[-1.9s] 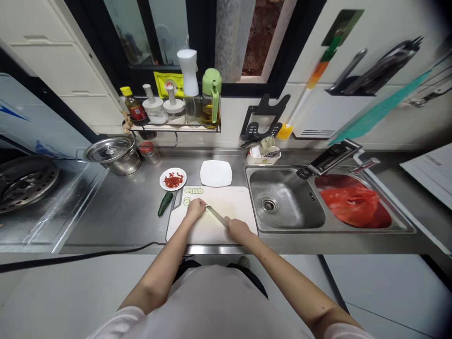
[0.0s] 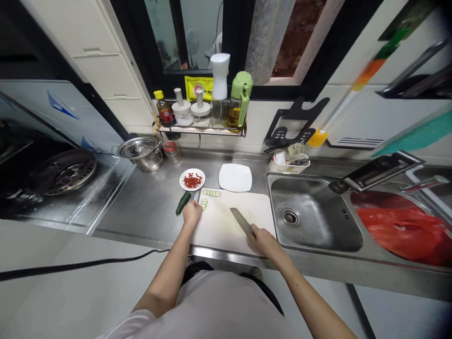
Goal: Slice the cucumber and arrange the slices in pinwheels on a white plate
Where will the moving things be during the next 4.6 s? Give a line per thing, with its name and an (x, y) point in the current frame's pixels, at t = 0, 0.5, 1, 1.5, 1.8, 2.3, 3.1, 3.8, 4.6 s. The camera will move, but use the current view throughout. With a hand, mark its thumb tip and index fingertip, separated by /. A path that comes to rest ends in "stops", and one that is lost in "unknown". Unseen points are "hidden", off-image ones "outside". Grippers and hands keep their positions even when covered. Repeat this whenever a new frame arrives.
cucumber slice: (218, 194) (218, 194) (218, 194) (219, 194) (219, 194) (225, 214) stops
left hand: (200, 207)/(199, 206) (203, 201)/(203, 199) (218, 193)/(218, 192) (218, 194)/(219, 192) (216, 194)/(219, 194) (223, 212)/(225, 210) (221, 209)/(222, 208) stops

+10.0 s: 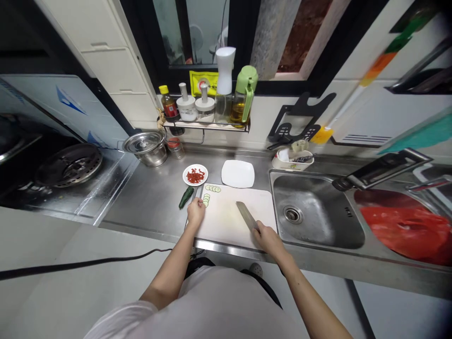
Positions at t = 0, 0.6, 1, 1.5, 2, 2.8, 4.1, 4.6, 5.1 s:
cucumber slice: (218, 189) (218, 189) (218, 189) (219, 189) (221, 189) (229, 210) stops
left hand: (201, 205)/(203, 202) (202, 203)/(202, 203) (211, 192)/(211, 189) (218, 190)/(218, 187) (221, 192)/(223, 191) (225, 205)/(226, 202) (226, 208)/(224, 204) (224, 206)/(225, 203) (225, 210)/(225, 207)

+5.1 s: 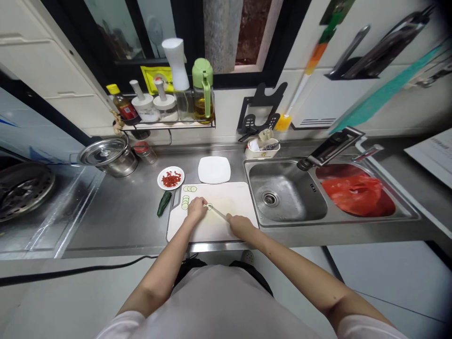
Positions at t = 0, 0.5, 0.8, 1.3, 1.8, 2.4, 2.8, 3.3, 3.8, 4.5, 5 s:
cleaver with black handle: (222, 215) (221, 215) (222, 215) (225, 218) (227, 220) (228, 219) (227, 218) (228, 215) (235, 209) (239, 206) (227, 209)
cucumber slice: (210, 206) (209, 206) (209, 206) (210, 206) (208, 207) (196, 209) (185, 210) (185, 209) hidden hidden hidden
cucumber slice: (194, 189) (194, 189) (194, 189) (194, 189) (194, 189) (194, 189) (194, 189) (194, 189) (194, 189) (195, 188) (205, 202)
left hand: (205, 207)/(206, 204) (206, 207)/(205, 204) (206, 207)/(205, 204) (206, 207)/(208, 203) (207, 206)/(206, 204) (194, 208)/(194, 207) (182, 209)/(182, 208) (180, 209)/(181, 207) (188, 192)/(189, 189) (191, 189)/(193, 186) (201, 200)/(204, 198)
right hand: (235, 223)/(230, 220) (233, 221)/(228, 219) (235, 223)/(229, 220) (239, 229)/(235, 225) (238, 229)/(235, 226) (238, 228)/(235, 226) (238, 228)/(235, 225) (238, 223)/(237, 222) (235, 212)/(234, 206) (238, 208)/(240, 212) (237, 219)/(237, 220)

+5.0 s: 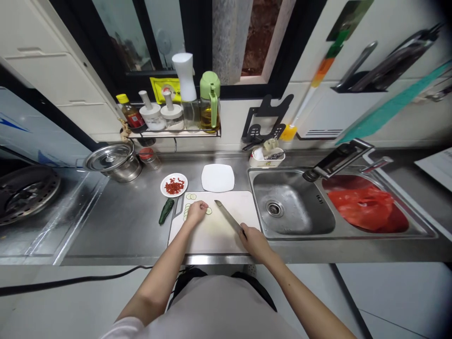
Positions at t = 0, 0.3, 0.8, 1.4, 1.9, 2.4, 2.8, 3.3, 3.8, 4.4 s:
cleaver with black handle: (231, 220) (229, 226) (226, 226) stops
right hand: (241, 231)/(241, 232) (239, 236)/(239, 237) (237, 236)/(236, 236) (236, 237)/(235, 236) (236, 237)/(233, 236) (236, 237)/(233, 236) (238, 240)/(235, 238) (239, 243)/(237, 241) (237, 240)/(234, 239) (237, 240)/(234, 239)

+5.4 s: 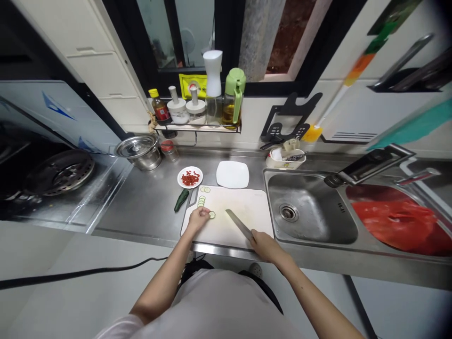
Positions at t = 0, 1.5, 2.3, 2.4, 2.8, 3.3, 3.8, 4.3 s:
cleaver with black handle: (242, 226) (244, 217) (248, 218) (247, 218) (247, 220) (242, 221) (238, 222) (238, 222)
cucumber slice: (212, 215) (200, 204) (200, 210) (200, 211) stops
cucumber slice: (207, 189) (207, 189) (207, 189) (208, 189) (225, 206) stops
left hand: (209, 215)/(209, 212) (200, 204)/(201, 201) (207, 190)/(207, 188) (208, 190)/(209, 189) (223, 205)/(224, 203) (219, 203)/(221, 202) stops
right hand: (254, 238)/(252, 240) (251, 229)/(250, 231) (257, 230)/(254, 232) (256, 230)/(254, 232) (256, 231)/(255, 233) (253, 233)/(251, 234) (250, 233)/(247, 233) (250, 233)/(247, 232)

